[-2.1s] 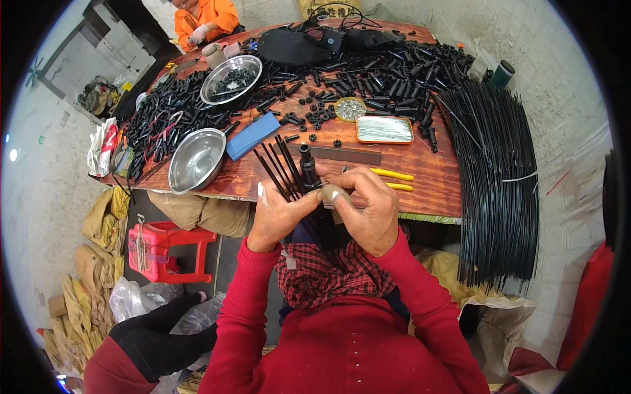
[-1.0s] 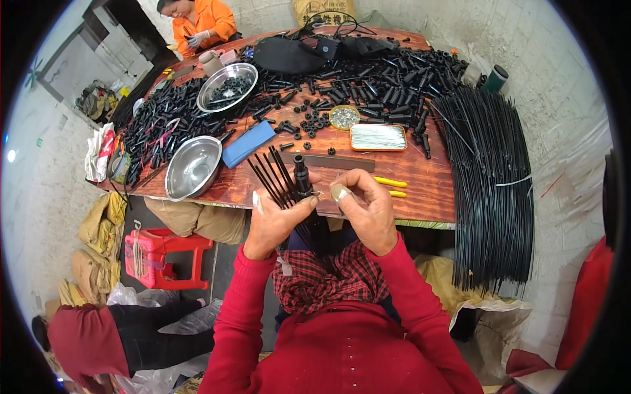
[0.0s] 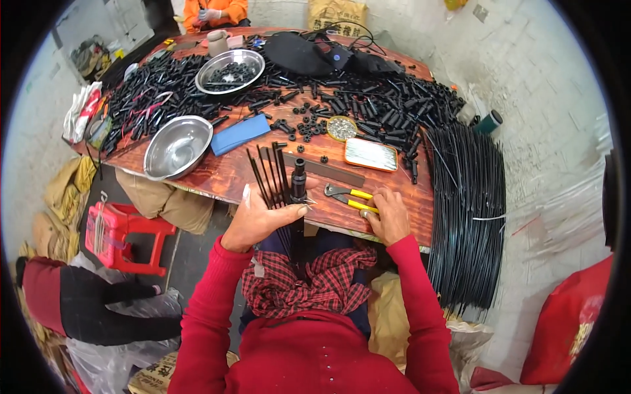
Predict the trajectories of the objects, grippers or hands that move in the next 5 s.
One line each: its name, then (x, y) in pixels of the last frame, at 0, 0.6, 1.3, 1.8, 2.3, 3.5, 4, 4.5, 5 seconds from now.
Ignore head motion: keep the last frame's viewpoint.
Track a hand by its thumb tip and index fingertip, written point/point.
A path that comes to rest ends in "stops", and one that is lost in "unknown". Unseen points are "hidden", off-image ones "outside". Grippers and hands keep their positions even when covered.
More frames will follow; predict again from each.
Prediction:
black umbrella rib bundle with plastic runner: (294, 200) (289, 202) (290, 203) (288, 202) (290, 204) (278, 204) (273, 210) (272, 208) (281, 209)
yellow-handled end-cutting pliers: (355, 199) (354, 217) (350, 200) (346, 197) (350, 196) (338, 212) (338, 221) (332, 224) (339, 232)
left hand: (306, 210)/(310, 185) (304, 211)/(310, 189) (307, 208)/(311, 188) (305, 203)/(307, 182) (305, 207)/(313, 185) (292, 218)/(294, 195) (289, 215)/(287, 196) (292, 216)/(289, 195) (296, 219)/(299, 196)
right hand: (366, 213)/(376, 204) (365, 234)/(360, 223) (388, 207)/(373, 184) (385, 204)/(372, 180) (389, 201)/(371, 177) (346, 228)/(357, 235) (345, 232)/(361, 247) (345, 248)/(351, 227) (363, 220)/(356, 273)

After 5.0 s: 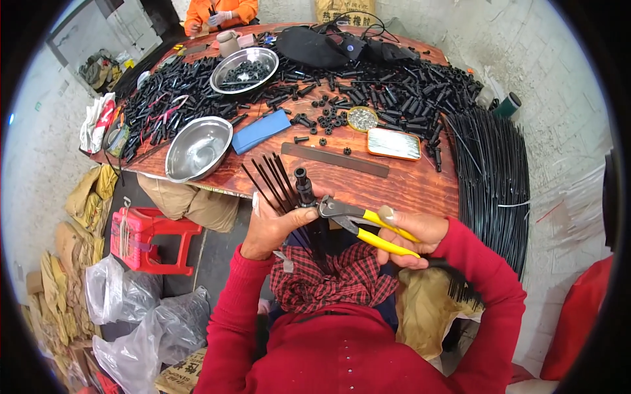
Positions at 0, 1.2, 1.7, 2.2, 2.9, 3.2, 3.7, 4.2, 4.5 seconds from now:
yellow-handled end-cutting pliers: (362, 224) (362, 222) (366, 218) (363, 229) (358, 230) (354, 232) (350, 233) (341, 194) (326, 189)
left hand: (317, 213)/(320, 190) (318, 214)/(317, 191) (321, 216)/(322, 193) (318, 223)/(317, 200) (316, 222)/(310, 195) (314, 221)/(307, 194) (311, 211)/(311, 183) stops
right hand: (385, 211)/(381, 265) (387, 244)/(386, 216) (388, 234)/(371, 222) (386, 242)/(366, 242) (375, 244)/(364, 250) (368, 244)/(355, 250) (362, 239)/(350, 250) (337, 230)/(335, 199) (322, 225)/(327, 192)

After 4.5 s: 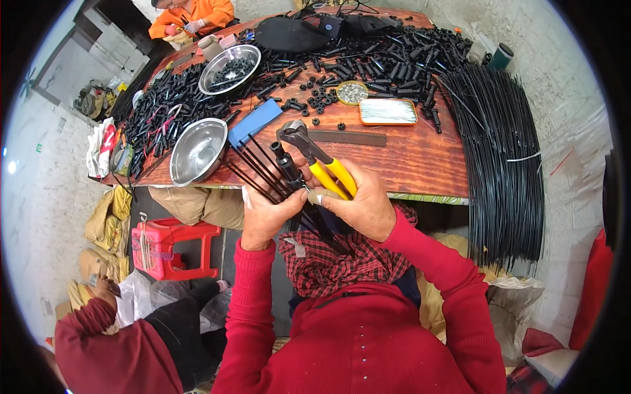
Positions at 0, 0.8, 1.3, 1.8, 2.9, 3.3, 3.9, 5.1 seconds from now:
black umbrella rib bundle with plastic runner: (293, 186) (294, 185) (297, 182) (297, 186) (303, 186) (306, 190) (308, 195) (302, 155)
yellow-handled end-cutting pliers: (321, 164) (353, 196) (358, 190) (358, 191) (365, 193) (365, 204) (370, 214) (393, 143)
left hand: (308, 192)/(300, 159) (310, 191)/(306, 165) (313, 189)/(309, 171) (314, 190)/(308, 175) (317, 196)/(312, 175) (320, 203)/(319, 178) (323, 210)/(322, 180) (300, 149)/(315, 142)
right hand: (322, 200)/(323, 167) (374, 209)/(354, 187) (388, 196)/(360, 173) (382, 196)/(360, 177) (389, 221)/(389, 204) (387, 217)/(383, 224) (393, 209)/(380, 245) (388, 163)/(383, 154)

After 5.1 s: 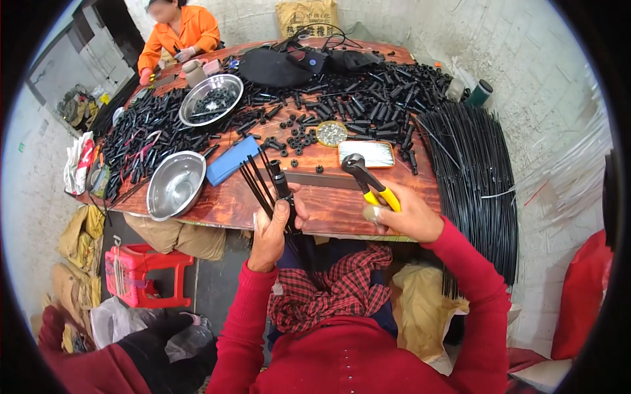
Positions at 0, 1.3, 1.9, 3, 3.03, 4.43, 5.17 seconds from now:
black umbrella rib bundle with plastic runner: (285, 203) (269, 193) (271, 198) (277, 202) (276, 205) (281, 269) (297, 253)
yellow-handled end-cutting pliers: (375, 192) (338, 129) (334, 134) (327, 141) (324, 146) (334, 248) (356, 245)
left hand: (283, 199)/(297, 189) (268, 182)/(282, 173) (271, 189)/(283, 178) (278, 203)/(292, 189) (276, 204)/(292, 189) (299, 264)/(292, 243) (315, 251)/(312, 248)
right hand: (369, 212)/(365, 202) (344, 131)/(342, 122) (338, 137)/(337, 128) (315, 156)/(323, 164) (312, 160)/(320, 168) (315, 277)/(318, 274) (336, 255)/(336, 240)

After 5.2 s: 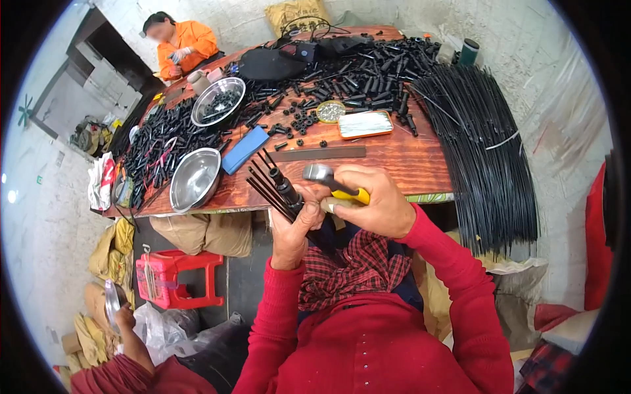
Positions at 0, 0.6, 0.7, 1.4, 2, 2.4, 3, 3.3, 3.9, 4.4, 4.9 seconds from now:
black umbrella rib bundle with plastic runner: (297, 207) (297, 200) (296, 199) (298, 195) (298, 196) (297, 195) (298, 195) (298, 190) stops
yellow-handled end-cutting pliers: (350, 192) (342, 179) (341, 178) (335, 177) (335, 178) (335, 178) (344, 176) (358, 195) (356, 194) (349, 195) (350, 192)
left hand: (312, 202)/(312, 203) (316, 200)/(313, 182) (310, 200)/(311, 177) (303, 195)/(308, 174) (306, 196)/(310, 175) (306, 195)/(309, 174) (297, 195)/(312, 170) (300, 190)/(313, 170) (304, 189)/(316, 177) stops
right hand: (333, 204)/(330, 190) (327, 193)/(326, 189) (325, 192)/(323, 190) (314, 188)/(313, 186) (316, 190)/(313, 185) (316, 189)/(311, 182) (335, 190)/(330, 188) (356, 207)/(347, 208) (360, 202)/(356, 192) (346, 205)/(349, 204) (347, 201)/(352, 214)

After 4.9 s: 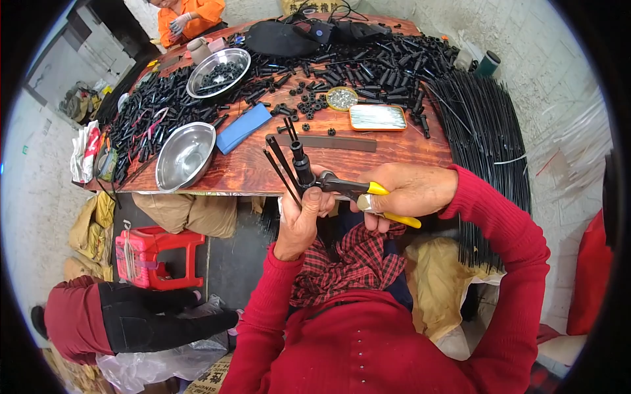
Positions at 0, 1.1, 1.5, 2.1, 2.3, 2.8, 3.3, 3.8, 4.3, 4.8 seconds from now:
black umbrella rib bundle with plastic runner: (307, 184) (290, 176) (286, 179) (294, 179) (295, 179) (299, 182) (302, 186) (286, 189) (288, 190) (276, 191)
yellow-handled end-cutting pliers: (367, 194) (338, 186) (346, 178) (348, 180) (354, 186) (361, 192) (357, 196) (345, 201) (343, 205) (330, 206)
left hand: (316, 186)/(324, 171) (295, 173)/(306, 159) (277, 176)/(305, 164) (288, 177)/(313, 171) (285, 175)/(317, 167) (291, 181)/(324, 169) (300, 185)/(317, 171) (276, 186)/(306, 169) (286, 189)/(305, 169) (267, 190)/(291, 171)
right hand: (364, 205)/(365, 217) (345, 191)/(344, 179) (349, 186)/(349, 175) (355, 188)/(358, 180) (348, 194)/(354, 204) (356, 201)/(365, 217) (356, 211)/(367, 224) (344, 213)/(348, 227) (342, 216)/(348, 230) (326, 212)/(331, 222)

